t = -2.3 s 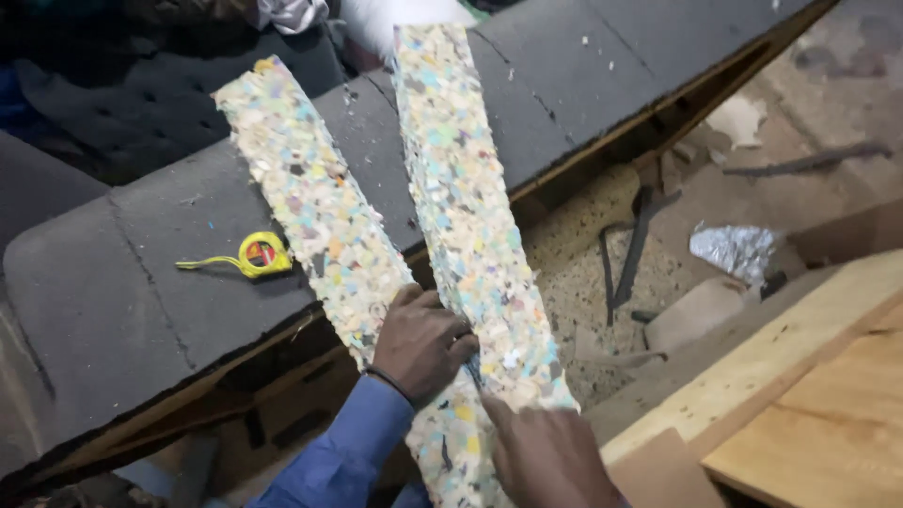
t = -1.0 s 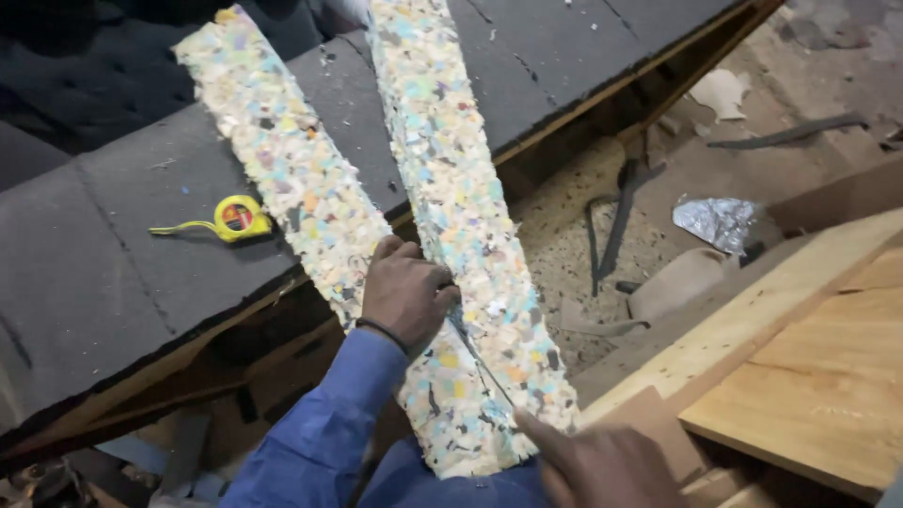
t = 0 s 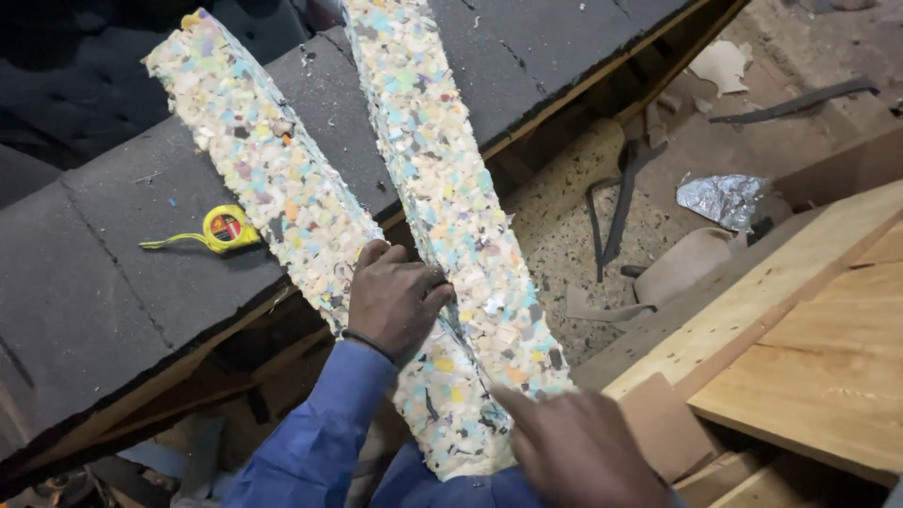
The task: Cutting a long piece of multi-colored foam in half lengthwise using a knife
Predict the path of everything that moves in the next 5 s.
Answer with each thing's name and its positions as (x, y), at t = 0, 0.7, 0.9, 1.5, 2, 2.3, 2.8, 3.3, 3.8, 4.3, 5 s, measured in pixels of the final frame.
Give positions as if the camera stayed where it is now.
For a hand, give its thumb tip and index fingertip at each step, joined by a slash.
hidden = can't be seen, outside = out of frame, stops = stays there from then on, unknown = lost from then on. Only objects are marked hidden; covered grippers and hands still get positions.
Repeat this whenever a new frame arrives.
knife: (474, 364) (486, 384) (463, 341) (484, 385) (472, 358) (473, 354) (499, 379) (503, 377) (502, 392) (503, 394) (487, 370)
left hand: (453, 285)/(434, 298) (459, 287)/(438, 298) (455, 287)/(435, 294) (445, 311)/(438, 310) (441, 309)/(443, 301) (444, 311)/(442, 301) (448, 311)/(446, 301) (475, 301)/(447, 306) stops
right hand: (517, 431)/(489, 388) (543, 467)/(509, 413) (494, 409)/(478, 363) (535, 473)/(503, 413) (512, 435)/(485, 385) (514, 426)/(488, 379) (529, 432)/(503, 383) (555, 458)/(523, 403) (542, 491)/(519, 422) (542, 488)/(517, 422) (525, 436)/(500, 395)

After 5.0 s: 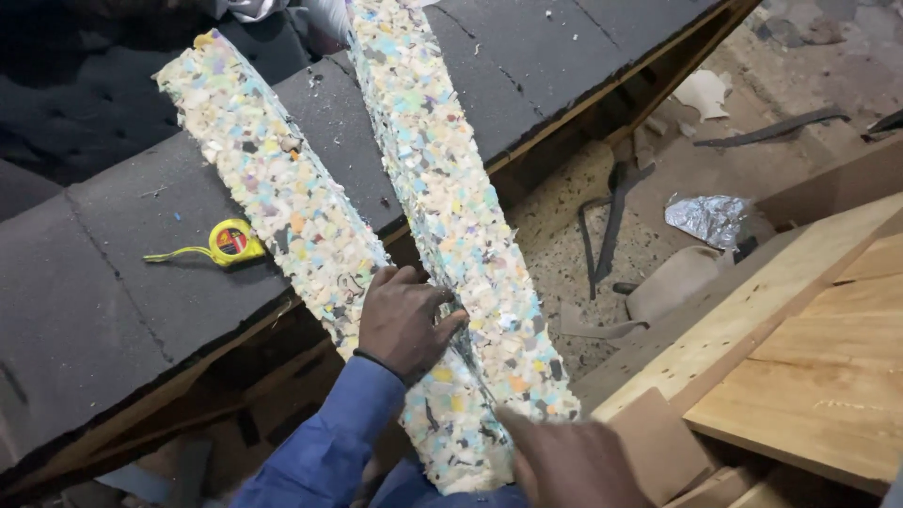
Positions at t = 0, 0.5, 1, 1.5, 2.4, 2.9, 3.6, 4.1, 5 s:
knife: (483, 387) (507, 420) (516, 432) (505, 412) (512, 414) (519, 415) (510, 417) (506, 404) (470, 391)
left hand: (467, 316)/(434, 317) (466, 315)/(442, 310) (468, 313)/(443, 307) (469, 311)/(445, 303) (468, 335)/(443, 345) (468, 346)/(455, 358) (456, 334)/(440, 356) (453, 329)/(436, 354) (464, 334)/(431, 353)
right hand: (521, 454)/(496, 412) (552, 503)/(529, 444) outside/(542, 467) (553, 480)/(525, 434) (551, 472)/(529, 425) (551, 462)/(528, 417) (550, 482)/(530, 432) (562, 477)/(527, 420) (503, 458)/(483, 420)

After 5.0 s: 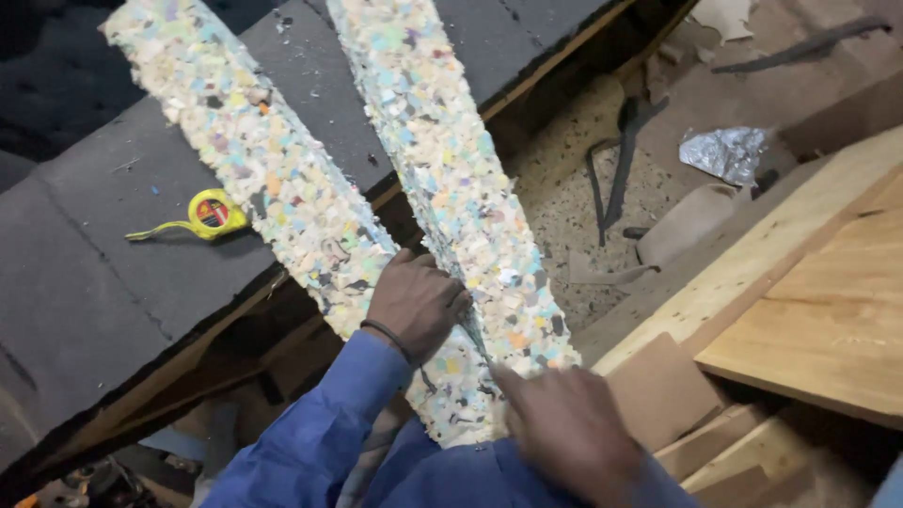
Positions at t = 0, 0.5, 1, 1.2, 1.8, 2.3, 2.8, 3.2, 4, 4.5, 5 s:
knife: (481, 350) (493, 376) (513, 404) (476, 347) (481, 351) (484, 361) (498, 383) (524, 414) (490, 366) (533, 415) (536, 416)
left hand: (472, 293)/(440, 314) (472, 295)/(440, 312) (475, 291)/(443, 315) (473, 291)/(444, 311) (474, 289)/(447, 309) (475, 288)/(449, 304) (475, 289)/(448, 306) (476, 288)/(447, 307) (472, 287)/(446, 306) (472, 295)/(447, 321) (492, 362)/(466, 355)
right hand: (518, 414)/(496, 378) (532, 442)/(506, 395) (559, 484)/(527, 426) (506, 397)/(493, 380) (511, 400)/(499, 384) (520, 425)/(502, 397) (533, 449)/(512, 413) (571, 495)/(540, 440) (528, 422)/(506, 395) (586, 490)/(554, 437) (574, 479)/(553, 427)

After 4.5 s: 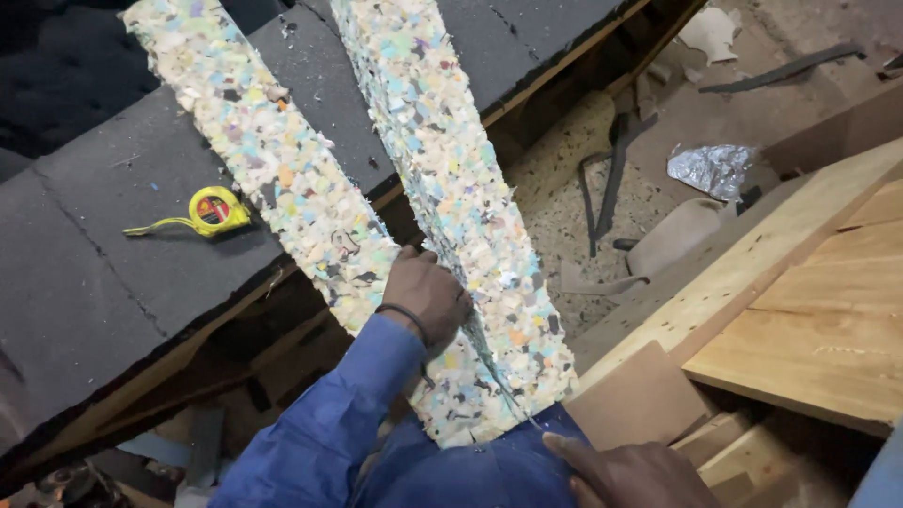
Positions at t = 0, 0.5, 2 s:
knife: (528, 415) (530, 416) (499, 383)
left hand: (468, 296)/(443, 321) (487, 362)/(461, 355) (490, 337)/(456, 347)
right hand: (579, 489)/(548, 437) (568, 477)/(547, 426) (527, 427)/(505, 398)

